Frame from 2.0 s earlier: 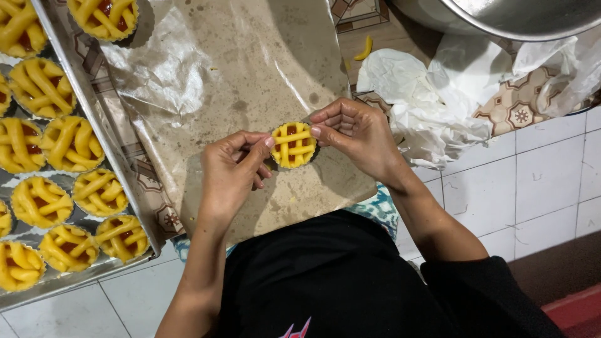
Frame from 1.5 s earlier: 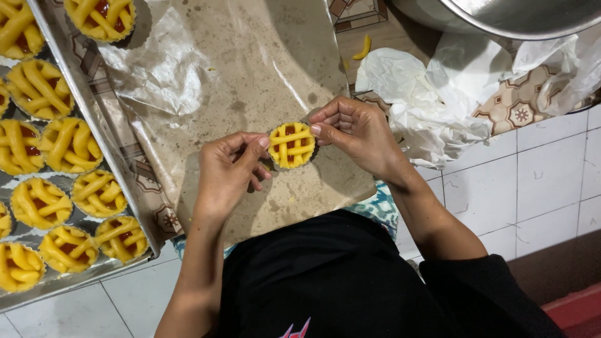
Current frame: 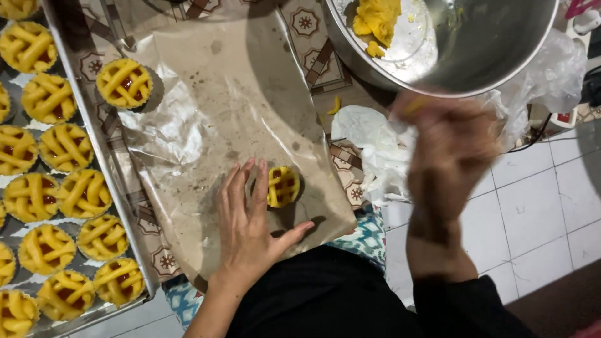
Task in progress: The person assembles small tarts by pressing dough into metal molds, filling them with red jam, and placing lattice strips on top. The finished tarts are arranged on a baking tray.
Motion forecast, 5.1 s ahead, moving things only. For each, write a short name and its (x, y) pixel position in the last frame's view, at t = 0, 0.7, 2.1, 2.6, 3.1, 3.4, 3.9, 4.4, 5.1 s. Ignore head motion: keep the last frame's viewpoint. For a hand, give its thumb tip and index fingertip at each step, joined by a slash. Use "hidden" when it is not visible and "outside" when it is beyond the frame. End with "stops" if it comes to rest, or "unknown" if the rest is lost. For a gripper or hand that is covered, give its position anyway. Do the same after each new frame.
lattice-topped jam tart: (281, 187) (284, 186) hidden hidden (197, 67) stops
fluted metal tart mold: hidden hidden hidden hidden hidden (413, 100) (414, 80) outside hidden
left hand: (313, 222)/(263, 165) (296, 203)/(273, 161) unknown
right hand: (426, 109)/(427, 112) (465, 89)/(472, 71) outside outside outside (431, 136)/(430, 134) (443, 119)/(439, 107) outside outside

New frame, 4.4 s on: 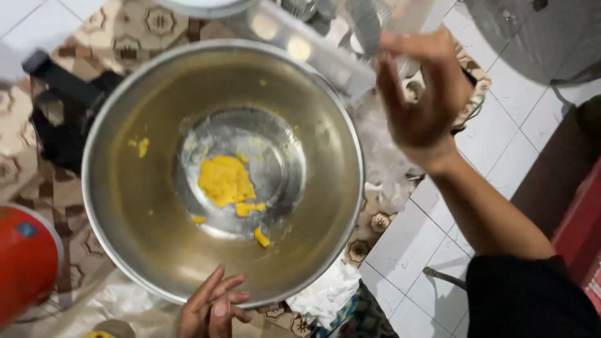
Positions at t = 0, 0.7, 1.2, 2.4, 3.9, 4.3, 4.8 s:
left hand: (220, 305)/(220, 268) (229, 281)/(226, 262) (259, 246)/(251, 231) (264, 239)/(256, 221) (276, 120)/(289, 113) (294, 137)/(298, 129) (289, 137)/(294, 130)
right hand: (383, 56)/(387, 54) outside unknown

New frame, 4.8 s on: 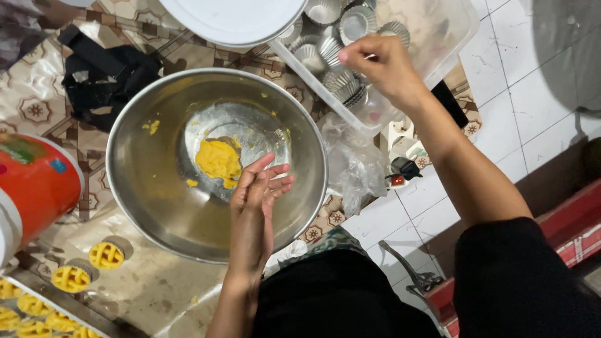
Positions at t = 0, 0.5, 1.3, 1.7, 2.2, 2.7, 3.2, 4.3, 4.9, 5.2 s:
fluted metal tart mold: (357, 26) (245, 183) (154, 274) (149, 278) (149, 271) (144, 282) (161, 330) outside (178, 307) (161, 312)
piece of yellow dough: hidden hidden hidden (233, 148) (231, 152) (185, 278) (156, 330) outside (177, 307) (160, 313)
left hand: (264, 173)/(275, 156) (217, 185)/(241, 159) (123, 285)/(156, 252) (123, 284)/(148, 260) (125, 277)/(149, 256) (124, 292)/(143, 267) outside/(158, 317) outside/(185, 337) (184, 311)/(178, 303) (170, 315)/(160, 305)
right hand: (338, 58)/(340, 65) (262, 211)/(257, 202) (216, 174)/(219, 140) (235, 157)/(223, 148) (230, 156)/(231, 153) (186, 293)/(183, 270) (163, 334)/(158, 314) outside (174, 309)/(169, 305) (156, 315)/(153, 309)

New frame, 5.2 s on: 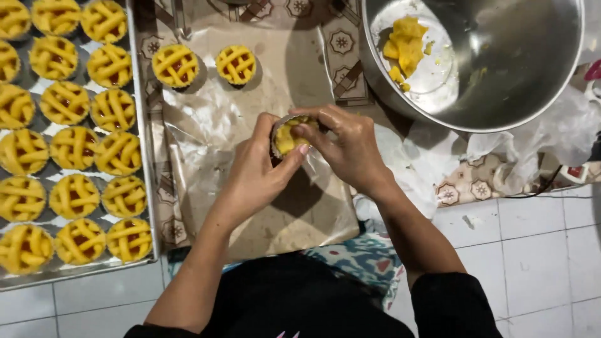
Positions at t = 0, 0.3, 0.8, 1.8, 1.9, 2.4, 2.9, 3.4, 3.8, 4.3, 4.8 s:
fluted metal tart mold: (294, 137) (290, 136) (284, 146) (277, 165) (277, 163) (277, 166) (278, 157) (279, 162) (279, 160) (284, 167) (287, 164)
piece of yellow dough: (291, 137) (290, 135) (283, 145) (277, 165) (277, 163) (277, 166) (278, 157) (279, 162) (279, 160) (284, 167) (287, 164)
left hand: (298, 152)/(288, 135) (283, 148)/(284, 140) (277, 158)/(278, 153) (274, 175)/(277, 162) (279, 171)/(278, 162) (269, 152)/(276, 164) (272, 165)/(273, 160) (268, 157)/(273, 160) (273, 160)/(275, 160) (275, 162)/(280, 163) (278, 165)/(282, 160)
right hand: (294, 129)/(296, 119) (284, 146)/(288, 120) (278, 149)/(281, 123) (270, 162)/(275, 144) (274, 156)/(276, 144) (277, 154)/(273, 147) (274, 149)/(274, 139) (272, 148)/(271, 143) (273, 150)/(272, 144) (280, 153)/(272, 146) (281, 161)/(276, 142)

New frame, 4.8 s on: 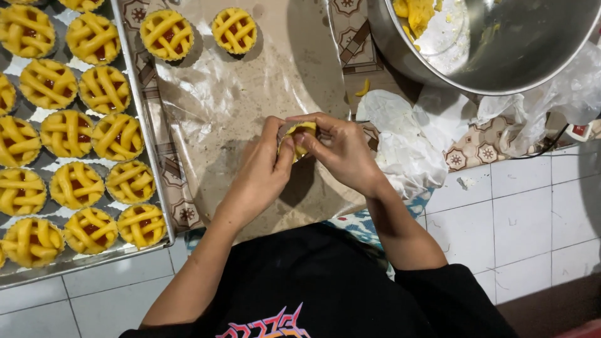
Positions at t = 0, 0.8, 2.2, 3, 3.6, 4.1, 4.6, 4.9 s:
fluted metal tart mold: (299, 140) (281, 129) (287, 125) (296, 147) (302, 154) (296, 145) (283, 133) (290, 145)
piece of yellow dough: (299, 140) (281, 129) (287, 125) (296, 147) (302, 154) (296, 145) (283, 133) (290, 145)
left hand: (290, 141)/(292, 136) (284, 130)/(285, 123) (289, 137)/(293, 115) (286, 142)/(289, 115) (302, 159)/(297, 138) (298, 146)/(298, 139) (291, 133)/(282, 126) (287, 136)/(290, 132)
right hand: (292, 136)/(285, 117) (449, 17)/(448, 7) (396, 41)/(394, 40) (290, 145)/(294, 125) (300, 145)/(299, 136) (358, 91)/(362, 81) (452, 32)/(441, 25) (303, 139)/(307, 107)

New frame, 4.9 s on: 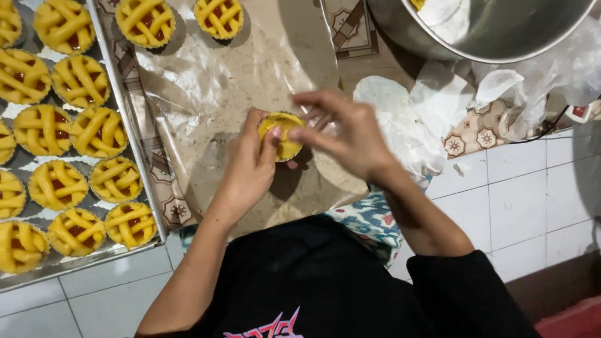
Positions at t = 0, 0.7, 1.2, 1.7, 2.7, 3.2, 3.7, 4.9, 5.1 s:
fluted metal tart mold: (282, 136) (291, 147) (289, 146) (294, 143) (296, 139) (295, 136) (292, 140) (293, 144) (290, 145)
piece of yellow dough: (282, 136) (291, 147) (289, 146) (294, 143) (296, 139) (295, 136) (292, 140) (293, 144) (290, 145)
left hand: (278, 127)/(281, 122) (288, 154)/(285, 142) (284, 144)/(283, 141) (286, 137)/(287, 134) (289, 141)/(285, 135) (290, 130)/(287, 130) (287, 138)/(286, 137) stops
right hand: (295, 129)/(298, 95) (286, 135)/(288, 128) (288, 132)/(287, 130) (288, 129)/(277, 116) (291, 128)/(287, 116) (290, 126)/(288, 114) (291, 125)/(288, 120) (289, 133)/(290, 121) (290, 133)/(289, 126)

